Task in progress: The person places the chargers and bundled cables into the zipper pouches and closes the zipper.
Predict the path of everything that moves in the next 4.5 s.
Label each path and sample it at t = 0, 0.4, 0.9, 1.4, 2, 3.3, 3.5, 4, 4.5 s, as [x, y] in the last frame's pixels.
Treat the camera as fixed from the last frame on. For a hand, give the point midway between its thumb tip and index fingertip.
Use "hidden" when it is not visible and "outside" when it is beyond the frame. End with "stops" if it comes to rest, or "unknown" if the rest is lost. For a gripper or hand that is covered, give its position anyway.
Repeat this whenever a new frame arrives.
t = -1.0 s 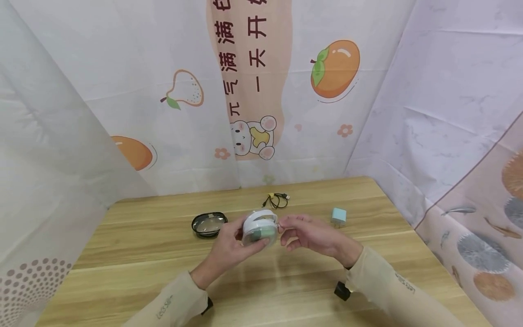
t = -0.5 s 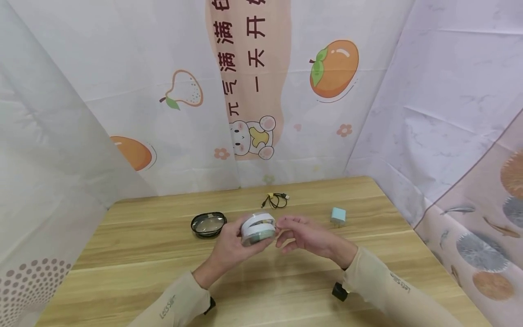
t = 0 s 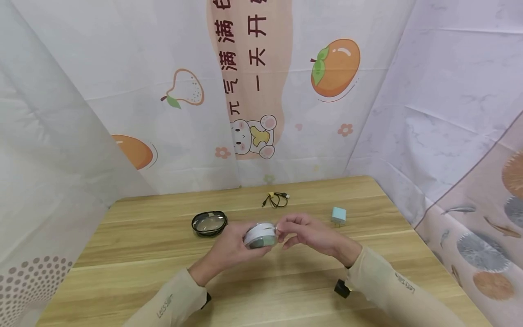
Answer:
left hand: [268, 242] [261, 237] [259, 237] [263, 243] [255, 237] [257, 237] [259, 234] [260, 244] [252, 234]
right hand: [276, 233] [281, 230] [280, 230] [283, 234] [279, 235] [274, 230] [274, 230] [268, 245] [267, 236]

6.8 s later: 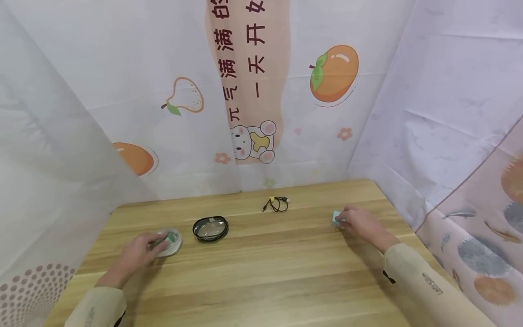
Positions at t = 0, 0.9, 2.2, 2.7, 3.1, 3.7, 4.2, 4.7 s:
clear pouch with black zipper: [211, 228] [211, 228] [211, 228] [213, 229] [218, 233] [239, 231] [257, 244] [261, 251]
left hand: [163, 243] [163, 244] [209, 231] [213, 234] [215, 233] [236, 233] [254, 242] [260, 247]
right hand: [340, 225] [342, 226] [336, 221] [336, 221] [333, 220] [312, 222] [282, 247] [274, 261]

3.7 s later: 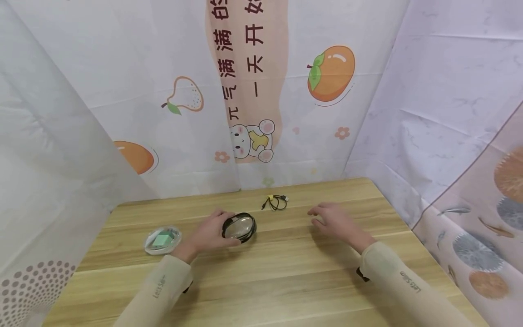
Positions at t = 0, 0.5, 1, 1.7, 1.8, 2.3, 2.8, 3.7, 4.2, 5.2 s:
clear pouch with black zipper: [239, 228] [256, 241] [260, 247] [260, 252] [260, 253] [263, 251] stops
left hand: [235, 230] [253, 239] [258, 244] [258, 244] [259, 244] [255, 244] [250, 243] [255, 236] stops
right hand: [310, 220] [281, 244] [273, 258] [270, 258] [270, 258] [272, 251] [270, 249] [271, 248] [271, 212] [269, 192]

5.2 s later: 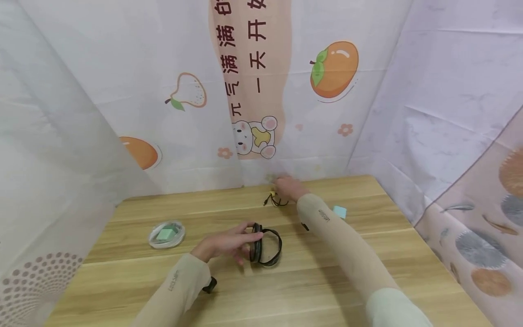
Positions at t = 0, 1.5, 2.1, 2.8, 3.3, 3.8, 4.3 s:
bundled black cable with yellow tie: [276, 198] [274, 209] [269, 210] [271, 213] [270, 224] [272, 234] [273, 237]
left hand: [257, 231] [259, 231] [259, 229] [261, 227] [259, 223] stops
right hand: [271, 189] [275, 202] [271, 206] [272, 210] [272, 221] [271, 233] [270, 237]

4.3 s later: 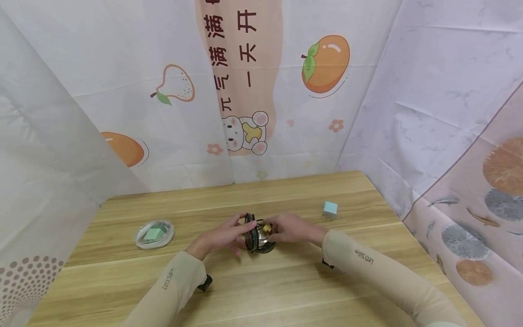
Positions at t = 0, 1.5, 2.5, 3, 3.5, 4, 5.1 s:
right hand: [262, 235] [261, 243] [300, 213] [327, 210] [328, 213] stops

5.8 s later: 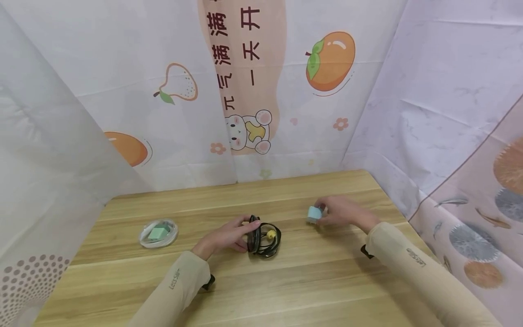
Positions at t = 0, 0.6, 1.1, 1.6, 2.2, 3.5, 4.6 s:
light blue cube charger: [315, 214] [281, 223] [269, 231] [266, 235] [264, 237] [262, 236] [266, 237]
left hand: [255, 224] [255, 224] [256, 223] [256, 223] [253, 223] [256, 225] [260, 235]
right hand: [315, 217] [281, 228] [268, 235] [261, 239] [261, 242] [264, 243] [271, 239]

